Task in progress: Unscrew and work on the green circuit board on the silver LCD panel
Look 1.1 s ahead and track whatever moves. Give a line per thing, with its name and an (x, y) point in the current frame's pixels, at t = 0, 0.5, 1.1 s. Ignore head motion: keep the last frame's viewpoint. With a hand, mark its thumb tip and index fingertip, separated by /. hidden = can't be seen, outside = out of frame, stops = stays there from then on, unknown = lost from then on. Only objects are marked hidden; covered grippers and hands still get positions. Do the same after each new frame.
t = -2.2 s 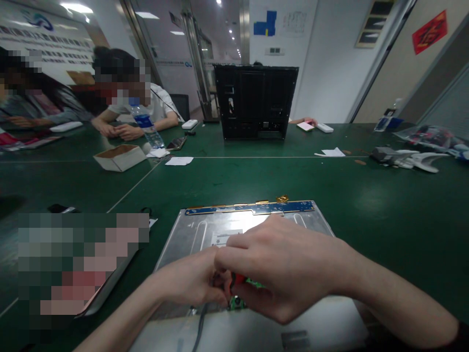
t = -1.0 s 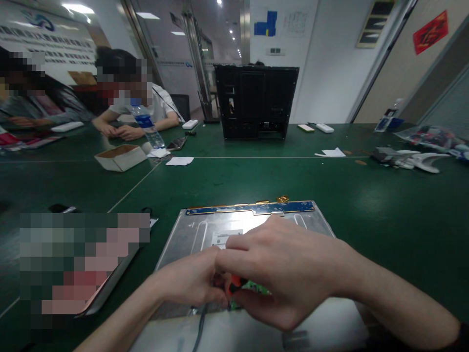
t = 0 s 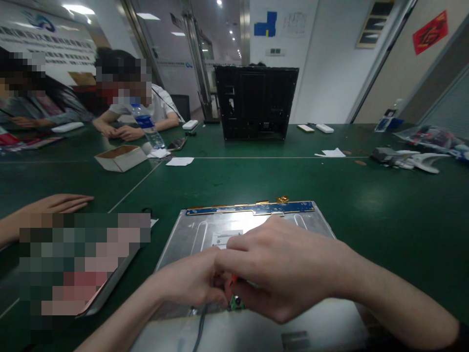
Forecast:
right hand: (241, 294)/(231, 281) (246, 302)/(233, 283) (246, 302)/(234, 283)

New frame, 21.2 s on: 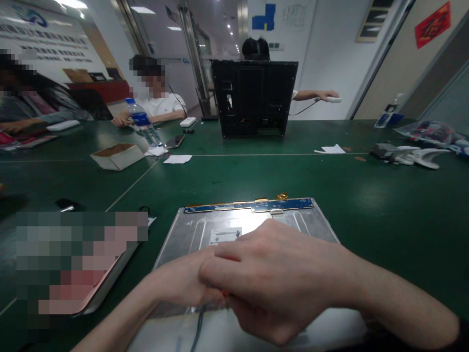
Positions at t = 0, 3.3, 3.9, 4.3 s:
left hand: (228, 296)/(231, 294) (223, 293)/(237, 289) (218, 293)/(218, 300) unknown
right hand: (233, 306)/(216, 291) (218, 308)/(214, 292) (215, 306)/(217, 286) (219, 301)/(221, 279)

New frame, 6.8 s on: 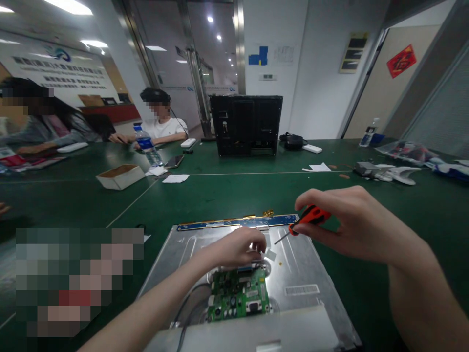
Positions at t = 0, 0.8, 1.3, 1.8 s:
orange and black screwdriver: (304, 220) (277, 223) stops
left hand: (258, 258)/(260, 257) (259, 264)/(262, 265) (258, 270)/(263, 267) (260, 265)/(262, 265)
right hand: (298, 229)/(300, 217) (274, 229)/(272, 221) stops

